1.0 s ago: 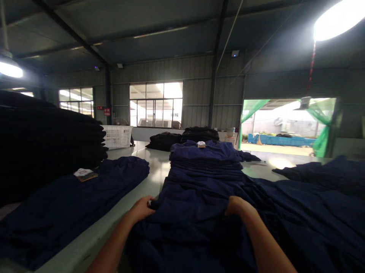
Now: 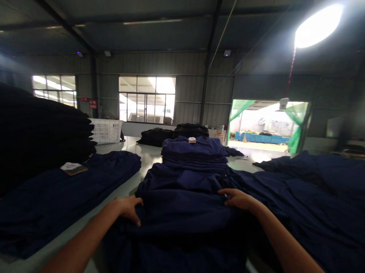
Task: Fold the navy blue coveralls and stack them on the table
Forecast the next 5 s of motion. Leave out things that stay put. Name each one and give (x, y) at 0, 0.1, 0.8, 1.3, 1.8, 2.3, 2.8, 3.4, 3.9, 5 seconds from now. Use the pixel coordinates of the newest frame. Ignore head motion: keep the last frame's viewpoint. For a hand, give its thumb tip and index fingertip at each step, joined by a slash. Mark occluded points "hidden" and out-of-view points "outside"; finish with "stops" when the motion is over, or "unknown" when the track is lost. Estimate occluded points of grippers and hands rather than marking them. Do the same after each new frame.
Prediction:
navy blue coveralls: (182, 220) (182, 222) (171, 216) (170, 214) (174, 210) (176, 213) (179, 215) (181, 217) (181, 218) (178, 219)
left hand: (141, 213)/(139, 203) (144, 211)/(142, 202) (160, 204)/(158, 193) (228, 240)/(227, 213) (218, 210)/(217, 201) (193, 196)/(184, 177) (171, 184)/(164, 175) (157, 183)/(151, 170) (156, 190)/(153, 184) (141, 188)/(141, 181)
right hand: (226, 201)/(217, 191) (227, 199)/(220, 194) (190, 203)/(192, 193) (249, 206)/(244, 200) (242, 182)/(236, 174) (212, 192)/(215, 187) (212, 203)/(208, 197) (216, 199)/(214, 198) (219, 196)/(216, 198) (216, 201)/(216, 198)

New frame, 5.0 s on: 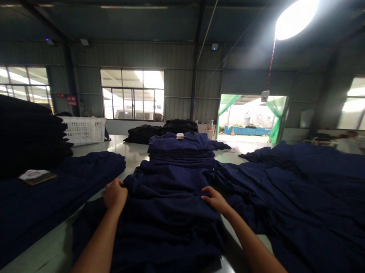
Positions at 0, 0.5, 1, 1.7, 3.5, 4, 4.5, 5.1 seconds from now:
navy blue coveralls: (163, 220) (161, 220) (160, 222) (155, 221) hidden (162, 219) stops
left hand: (122, 191)/(123, 183) (129, 181)/(128, 181) (121, 181)/(118, 179) (109, 189)/(113, 182) unknown
right hand: (202, 197)/(203, 193) (206, 211)/(199, 204) (214, 204)/(209, 197) (206, 200)/(203, 205) unknown

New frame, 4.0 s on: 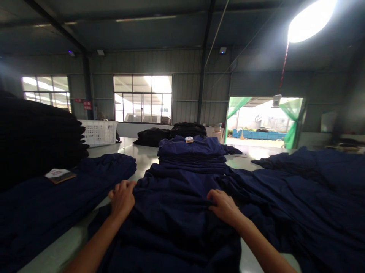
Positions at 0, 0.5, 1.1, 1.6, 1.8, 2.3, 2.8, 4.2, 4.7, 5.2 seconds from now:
navy blue coveralls: (174, 224) (172, 222) (173, 221) (180, 225) (181, 220) (179, 219) (180, 225) (181, 220) (181, 212) (182, 218)
left hand: (129, 194)/(135, 185) (148, 211)/(148, 200) (157, 210)/(150, 194) (164, 215)/(159, 196) (162, 213)/(157, 197) (150, 204)/(143, 194) (150, 206)/(153, 197) (158, 270)/(160, 261) (165, 198)/(167, 193) (171, 238)/(175, 231)

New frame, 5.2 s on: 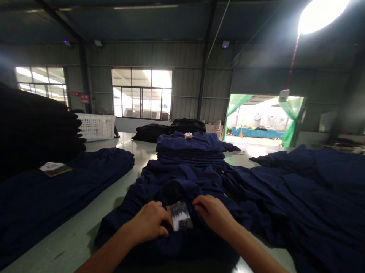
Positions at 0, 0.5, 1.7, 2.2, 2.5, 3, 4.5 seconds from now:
left hand: (168, 233)/(172, 226) (184, 245)/(192, 215) (172, 239)/(180, 234) (163, 211)/(162, 207) (151, 208)/(156, 202) (152, 204)/(158, 202) (159, 234)/(165, 235)
right hand: (200, 207)/(195, 205) (191, 220)/(188, 209) (188, 235)/(186, 231) (201, 217)/(201, 210) (212, 217)/(208, 215) (213, 205)/(212, 202) (198, 229)/(189, 219)

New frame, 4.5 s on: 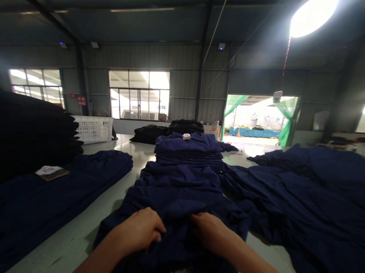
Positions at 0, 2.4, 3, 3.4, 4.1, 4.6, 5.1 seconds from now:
navy blue coveralls: (176, 215) (171, 213) (169, 227) (174, 233) (174, 236) stops
left hand: (159, 236)/(164, 237) (153, 190)/(147, 193) (160, 236)/(165, 217) (163, 212)/(165, 195) outside/(163, 267) outside outside
right hand: (197, 230)/(189, 220) (187, 210)/(190, 199) (183, 229)/(179, 212) (187, 211)/(187, 195) outside/(192, 265) outside unknown

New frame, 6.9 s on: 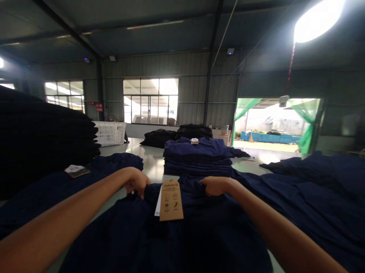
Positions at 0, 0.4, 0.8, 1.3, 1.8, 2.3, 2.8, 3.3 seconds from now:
navy blue coveralls: (174, 231) (174, 223) (175, 224) (173, 220) (175, 221) (175, 227) (167, 220) (169, 221)
left hand: (139, 200)/(149, 201) (152, 199)/(155, 195) (146, 205)/(142, 202) (130, 190)/(133, 186) (115, 212)/(121, 207) (155, 216)/(154, 200) (160, 192)/(158, 187) (168, 193)/(177, 186)
right hand: (207, 194)/(199, 194) (198, 194)/(195, 191) (201, 196)/(200, 195) (203, 192)/(201, 186) (198, 200)/(199, 191) (198, 209)/(200, 198) (174, 188)/(176, 189) (173, 192)/(173, 186)

